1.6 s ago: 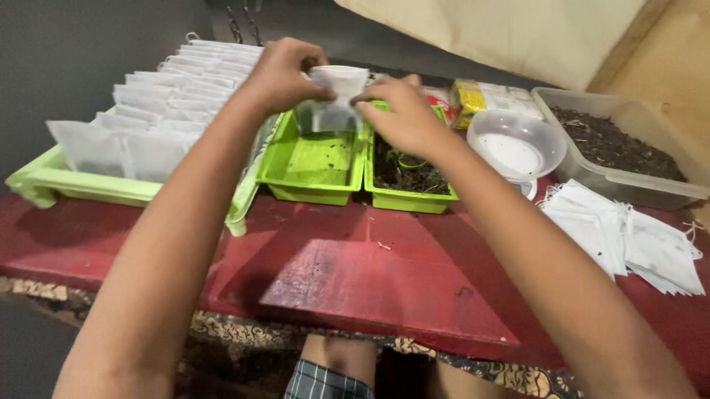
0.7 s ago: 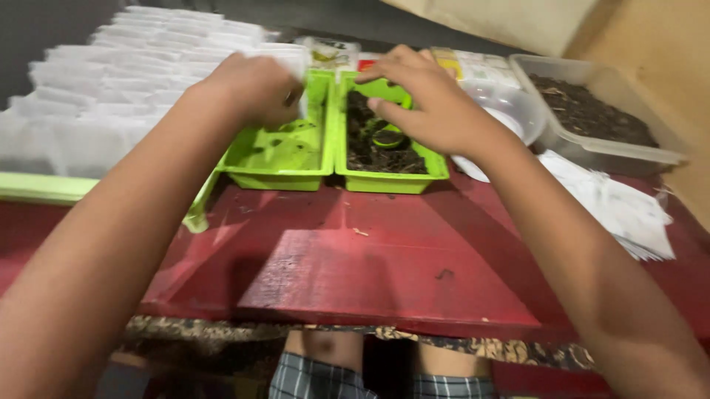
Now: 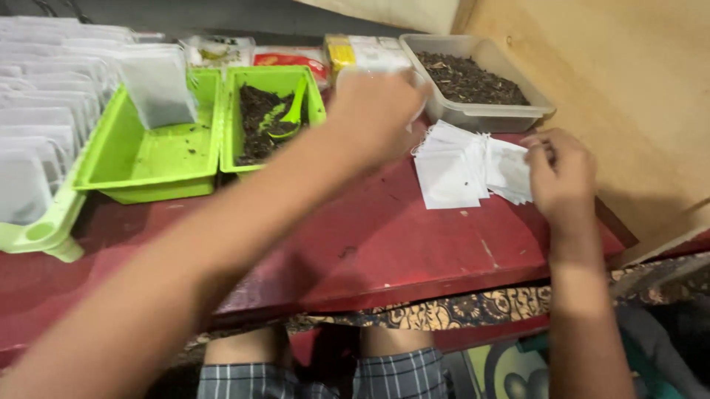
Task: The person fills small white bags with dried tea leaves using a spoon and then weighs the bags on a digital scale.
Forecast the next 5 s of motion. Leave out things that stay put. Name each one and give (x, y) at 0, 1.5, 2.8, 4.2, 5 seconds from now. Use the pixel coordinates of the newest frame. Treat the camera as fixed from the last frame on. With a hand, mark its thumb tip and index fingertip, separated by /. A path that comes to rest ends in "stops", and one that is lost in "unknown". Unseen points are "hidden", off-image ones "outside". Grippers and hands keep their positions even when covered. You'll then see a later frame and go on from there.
white drawstring tea bag: (449, 177) (259, 111) (281, 124) (232, 92) (239, 100)
green plastic spoon: (290, 117) hidden hidden (281, 126) (301, 109)
left hand: (421, 122)/(416, 98) (259, 108)/(252, 71) (306, 163)/(284, 64) (243, 92)/(239, 95) (252, 101)/(246, 85)
right hand: (537, 144)/(522, 144) (282, 104)/(288, 86) (300, 130)/(292, 112) (304, 89)/(278, 91) (324, 92)/(315, 96)

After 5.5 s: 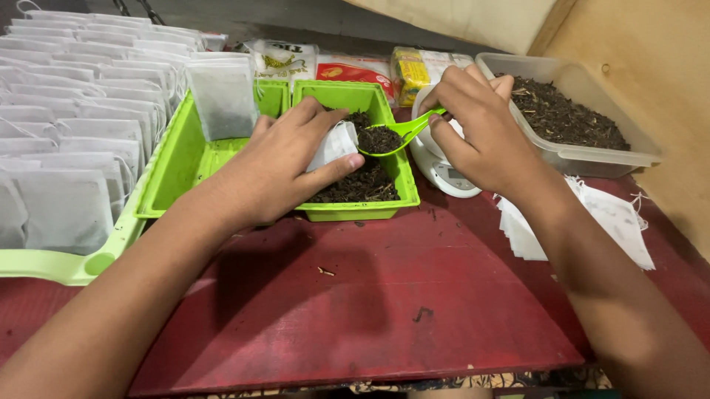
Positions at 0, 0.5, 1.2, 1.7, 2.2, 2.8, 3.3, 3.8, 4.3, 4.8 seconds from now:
white drawstring tea bag: (335, 149) (336, 162) (340, 148) (324, 128) (306, 129) (342, 125) (346, 91) (348, 99) (384, 120) (468, 85)
green plastic spoon: (397, 134) (388, 149) (362, 143) (363, 118) (381, 142) (375, 153) (370, 163) stops
left hand: (358, 161)/(350, 116) (363, 182)/(362, 127) (345, 173)/(357, 93) (359, 145)/(358, 135) (318, 89)/(337, 104) (340, 101)/(353, 95) (366, 142)/(351, 91) (368, 154)/(370, 124) (402, 139)/(381, 143) (469, 93)/(461, 84)
right hand: (439, 116)/(425, 120) (422, 134)/(421, 132) (369, 144)/(371, 131) (394, 112)/(412, 133) (401, 139)/(409, 131) (373, 147)/(360, 141) (378, 133)/(384, 139) (374, 141)/(373, 134) (408, 151)/(402, 145) (496, 103)/(518, 77)

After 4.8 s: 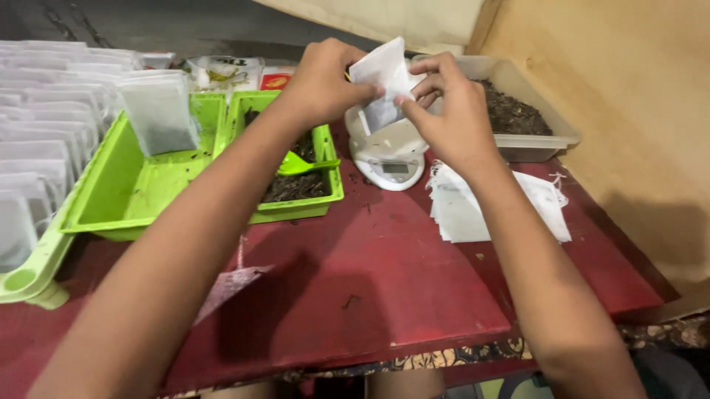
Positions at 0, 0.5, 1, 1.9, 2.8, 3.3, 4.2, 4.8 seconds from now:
white drawstring tea bag: (382, 85) (391, 115) (388, 123) stops
left hand: (380, 93)/(374, 85) (388, 103)/(389, 75) (356, 80)/(351, 59) (320, 104)/(285, 88) (345, 113)/(282, 84) stops
right hand: (399, 100)/(414, 74) (402, 110)/(417, 127) (473, 65)/(463, 91) (470, 80)/(465, 108) (464, 92)/(456, 117) (454, 100)/(458, 112) stops

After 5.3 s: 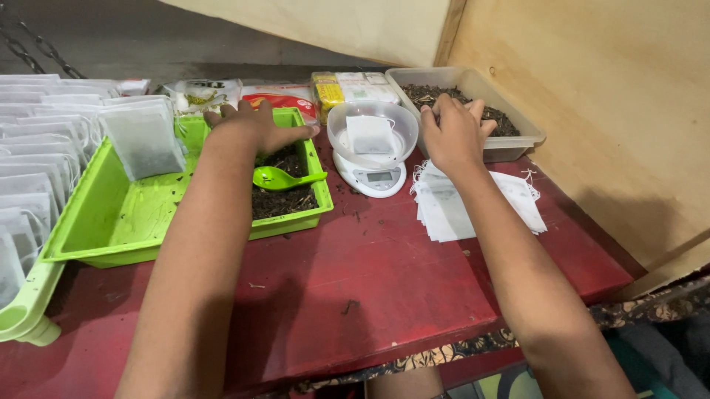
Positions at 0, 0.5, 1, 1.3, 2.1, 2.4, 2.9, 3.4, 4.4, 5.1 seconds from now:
white drawstring tea bag: (369, 134) (369, 134) (369, 134) (369, 134) (358, 75) (314, 92) (178, 139) (124, 148) (132, 154) (132, 154)
left hand: (322, 131)/(266, 104) (322, 130)/(266, 104) (321, 114)/(272, 86) (367, 110)/(353, 114) (346, 101)/(336, 71) (301, 104)/(283, 74) (141, 125)/(154, 116) (99, 155)/(79, 120) (161, 197)/(139, 188) (353, 201)/(354, 185)
right hand: (425, 110)/(435, 119) (424, 110)/(433, 121) (429, 108)/(435, 117) (400, 99)/(394, 116) (382, 100)/(369, 90) (339, 108)/(323, 92) (198, 168)/(219, 94) (141, 138)/(138, 137) (219, 93)/(213, 81) (516, 185)/(501, 184)

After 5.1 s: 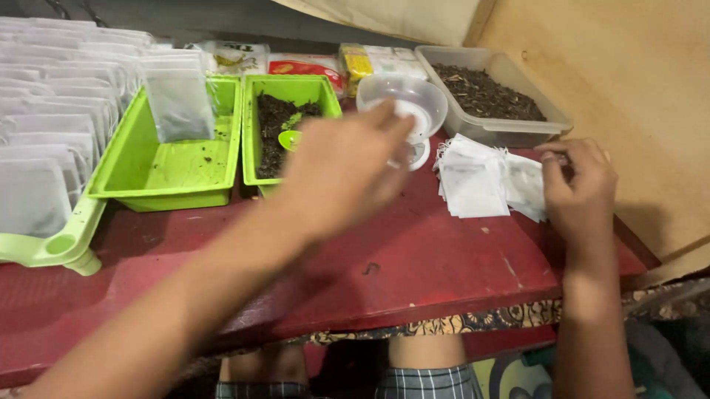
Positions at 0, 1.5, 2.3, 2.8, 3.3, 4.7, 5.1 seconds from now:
white drawstring tea bag: (475, 186) (346, 104) (271, 112) (273, 124) (278, 115) (278, 122) (273, 122)
left hand: (398, 156)/(400, 140) (337, 80)/(330, 68) (286, 123)/(286, 96) (297, 136)/(295, 101) (293, 126)/(274, 91) (319, 170)/(300, 83) (311, 156)/(295, 106)
right hand: (551, 158)/(536, 157) (544, 156)/(530, 150) (312, 126)/(309, 113) (308, 130)/(298, 123) (321, 108)/(311, 111) (309, 140)/(306, 110) (315, 112)/(311, 110)

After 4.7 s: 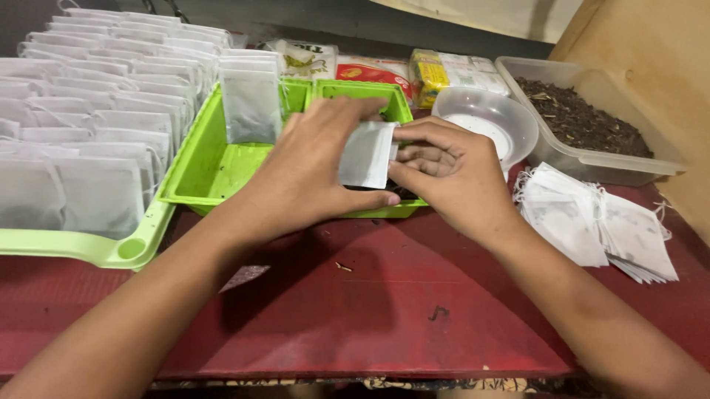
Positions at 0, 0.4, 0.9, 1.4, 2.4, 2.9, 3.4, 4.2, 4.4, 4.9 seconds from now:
white drawstring tea bag: (367, 155) (363, 155) (335, 117) (331, 112) (331, 119) (344, 142) (329, 122) (332, 129) (335, 137) (341, 152)
green plastic spoon: (386, 170) (386, 170) (376, 160) (397, 115) (385, 163) (387, 168) (383, 167) (402, 147) (414, 140) (412, 138)
left hand: (397, 206)/(389, 105) (389, 188)/(378, 129) (366, 135)/(338, 102) (362, 130)/(341, 87) (356, 129)/(339, 110) (368, 166)/(355, 113) (357, 134)/(340, 105) (356, 141)/(344, 114) (360, 158)/(352, 113) (367, 176)/(366, 131)
right hand: (387, 169)/(388, 134) (400, 139)/(396, 136) (408, 164)/(419, 154) (405, 120)/(411, 110) (409, 139)/(408, 142) (405, 143)/(406, 152) (403, 144)/(404, 156) (444, 118)/(442, 134) (459, 110)/(457, 124) (459, 108)/(457, 122)

